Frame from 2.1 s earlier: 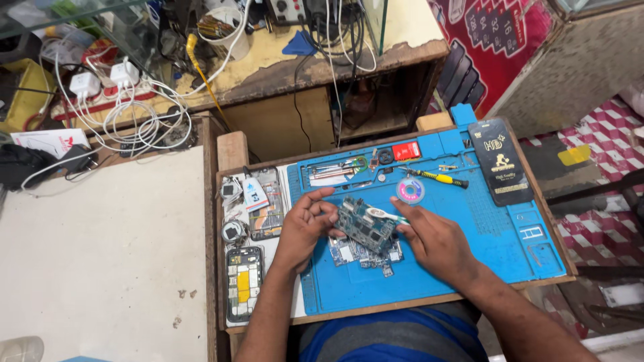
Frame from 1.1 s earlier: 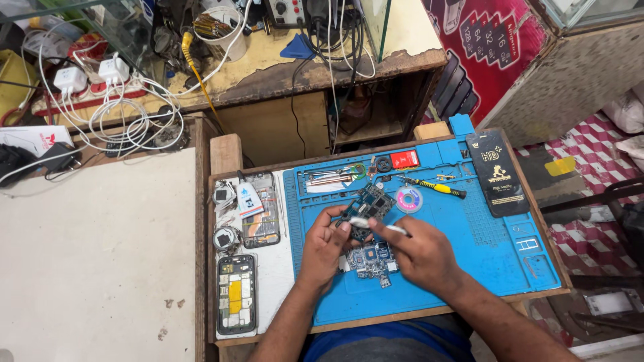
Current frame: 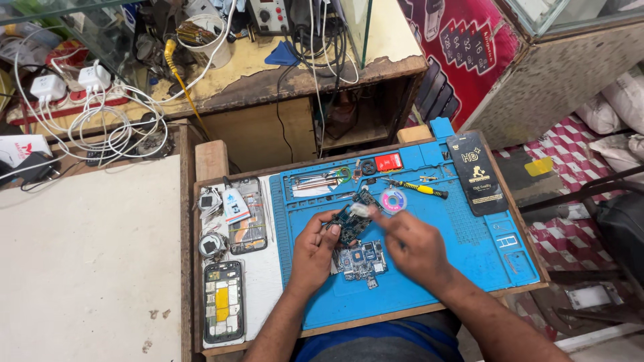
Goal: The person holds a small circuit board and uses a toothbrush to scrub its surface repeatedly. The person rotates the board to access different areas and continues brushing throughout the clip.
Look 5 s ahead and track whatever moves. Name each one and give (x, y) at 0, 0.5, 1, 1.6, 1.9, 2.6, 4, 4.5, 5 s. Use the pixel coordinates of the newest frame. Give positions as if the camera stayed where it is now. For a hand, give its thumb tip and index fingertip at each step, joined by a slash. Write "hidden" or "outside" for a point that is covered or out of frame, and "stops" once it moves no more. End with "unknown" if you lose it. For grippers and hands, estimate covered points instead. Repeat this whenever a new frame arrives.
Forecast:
white and green toothbrush: (389, 223) (395, 218) (398, 221) (393, 220) (396, 218) (386, 235) (401, 208) (400, 218) (380, 235)
left hand: (337, 225)/(344, 213) (348, 235)/(353, 218) (345, 233)/(349, 218) (341, 230)/(344, 215) (340, 230)/(343, 214) (333, 223)/(339, 211) (326, 220)/(329, 208) (325, 220)/(329, 207) (321, 219)/(332, 208)
right hand: (387, 232)/(369, 208) (392, 229)/(379, 200) (399, 227)/(388, 198) (392, 231)/(378, 200) (394, 230)/(381, 198) (380, 247)/(359, 224) (399, 209)/(393, 186) (391, 216)/(388, 210) (369, 240)/(369, 230)

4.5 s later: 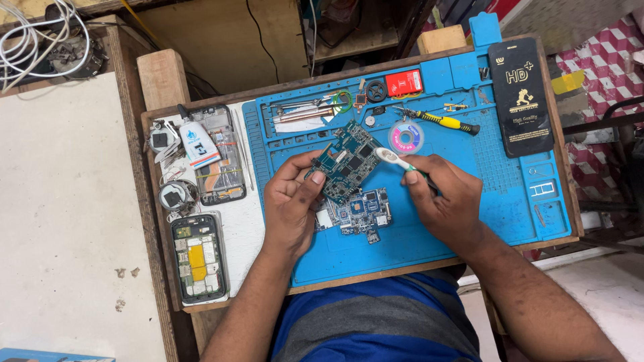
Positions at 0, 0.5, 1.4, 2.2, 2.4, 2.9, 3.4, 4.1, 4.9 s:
dark green circuit board: (345, 164) (352, 157) (339, 174) (332, 160) (335, 157) (338, 155) (324, 155) (322, 158) (355, 178)
white and green toothbrush: (419, 173) (390, 195) (400, 184) (391, 176) (385, 181) (390, 180) (397, 174) (392, 178) (398, 177)
left hand: (320, 174)/(325, 154) (314, 173)/(329, 156) (331, 180)/(333, 165) (321, 174)/(318, 157) (325, 175)/(317, 165) (333, 179)/(325, 165) (328, 176)/(319, 155) (329, 178)/(323, 160) (364, 199)/(359, 165)
right hand: (408, 170)/(404, 161) (376, 200)/(377, 187) (389, 191)/(393, 181) (382, 183)/(385, 168) (377, 187)/(380, 176) (380, 187)/(387, 178) (387, 178)/(395, 167) (381, 188)/(388, 175) (385, 181)/(393, 170)

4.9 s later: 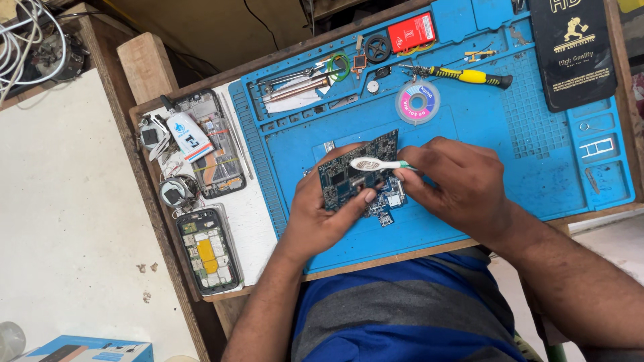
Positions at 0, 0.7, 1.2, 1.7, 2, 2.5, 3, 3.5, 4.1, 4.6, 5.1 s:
dark green circuit board: (358, 171) (367, 166) (367, 169) (362, 173) (356, 173) (378, 168) (375, 169) (368, 164) (366, 171) (370, 165) (370, 160)
white and green toothbrush: (411, 166) (428, 149) (419, 162) (418, 174) (426, 182) (436, 164) (421, 178) (408, 184) (425, 162) (395, 191) (412, 169)
left hand: (371, 195)/(362, 154) (361, 189)/(371, 184) (368, 191)/(367, 194) (361, 196)/(370, 174) (346, 216)/(365, 166) (343, 198)/(356, 154) (336, 198)/(360, 146) (343, 196)/(358, 138) (350, 201)/(365, 142) (351, 197)/(360, 140) (321, 191)/(358, 142)
right hand: (395, 171)/(405, 158) (412, 155)/(418, 132) (417, 163)/(383, 140) (414, 179)/(383, 155) (429, 178)/(393, 156) (434, 167)/(407, 141) (422, 176)/(384, 156) (403, 179)/(375, 157) (414, 163)/(394, 133) (396, 185)/(364, 167) (407, 173)/(378, 144)

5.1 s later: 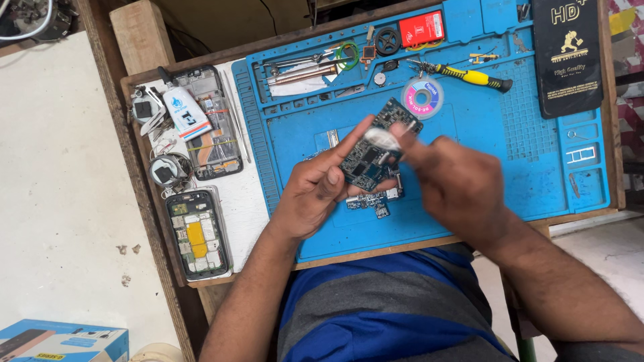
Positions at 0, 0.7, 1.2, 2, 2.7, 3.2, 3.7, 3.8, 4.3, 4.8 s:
dark green circuit board: (380, 145) (377, 142) (380, 139) (371, 129) (368, 130) (373, 142) (381, 150) (380, 152) (380, 157) (388, 160)
white and green toothbrush: (421, 157) (405, 172) (406, 172) (400, 173) (404, 185) (440, 169) (439, 172) (426, 185) (459, 164) (446, 167)
left hand: (332, 172)/(367, 127) (314, 160)/(365, 131) (320, 158)/(369, 141) (320, 151)/(353, 118) (319, 158)/(352, 121) (328, 162)/(357, 130) (337, 167)/(366, 134) (336, 169)/(365, 135) (338, 169)/(365, 138) (351, 179)/(371, 136)
right hand: (413, 161)/(391, 129) (403, 174)/(374, 149) (399, 176)/(372, 151) (400, 175)/(365, 155) (410, 187)/(372, 166) (440, 172)/(412, 145) (442, 176)/(419, 142) (431, 186)/(409, 161) (454, 168)/(447, 133) (440, 169)/(415, 147)

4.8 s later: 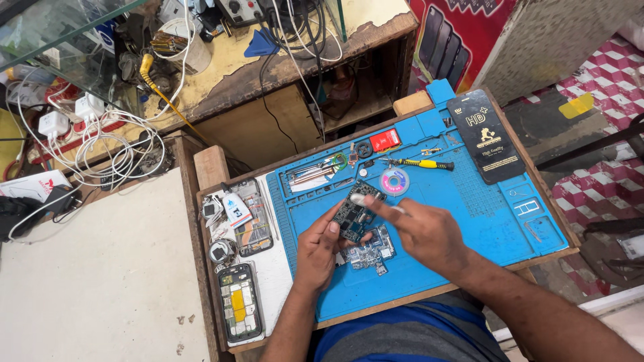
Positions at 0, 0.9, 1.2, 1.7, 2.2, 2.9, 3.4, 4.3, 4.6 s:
dark green circuit board: (358, 211) (364, 210) (357, 212) (350, 213) (339, 215) (338, 206) (339, 206) (344, 210) (345, 211)
white and green toothbrush: (393, 210) (383, 221) (383, 225) (383, 223) (388, 209) (385, 218) (384, 215) (395, 207) (392, 210)
left hand: (334, 222)/(348, 200) (336, 222)/(347, 203) (332, 222)/(343, 200) (334, 222)/(339, 199) (329, 220)/(335, 198) (322, 215)/(326, 193) (328, 218)/(330, 193) (334, 222)/(337, 196) (336, 224)/(338, 197)
right hand: (396, 216)/(367, 197) (385, 229)/(357, 208) (384, 233)/(358, 209) (382, 234)/(356, 212) (389, 218)/(369, 189) (382, 227)/(362, 201) (383, 225)/(360, 199) (389, 217)/(376, 191) (390, 220)/(372, 192)

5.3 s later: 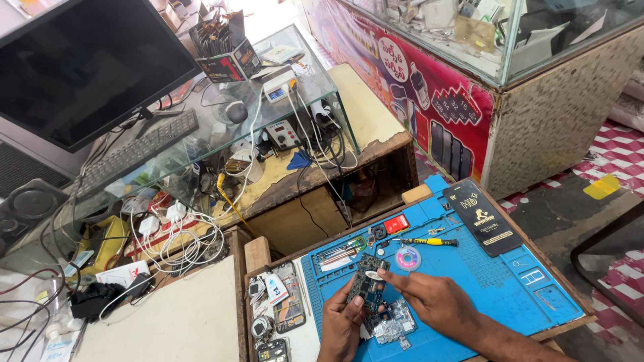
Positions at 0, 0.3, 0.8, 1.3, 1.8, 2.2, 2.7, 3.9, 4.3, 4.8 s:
white and green toothbrush: (401, 283) (401, 281) (403, 277) (399, 283) (403, 277) (401, 283) (401, 283) (400, 291) (400, 296) (397, 299)
left hand: (361, 294)/(363, 274) (360, 293)/(362, 273) (359, 292)/(363, 273) (361, 294)/(363, 272) (363, 296)/(363, 272) (368, 308)/(364, 274) (366, 305)/(353, 269) (344, 285)/(354, 262) (351, 285)/(361, 267) (341, 287)/(354, 267)
right hand: (399, 294)/(380, 265) (399, 293)/(381, 264) (401, 290)/(383, 260) (397, 296)/(377, 264) (401, 288)/(383, 260) (402, 295)/(381, 265) (399, 295)/(380, 266) (408, 296)/(374, 282) (407, 300)/(373, 285) (409, 303)/(373, 287)

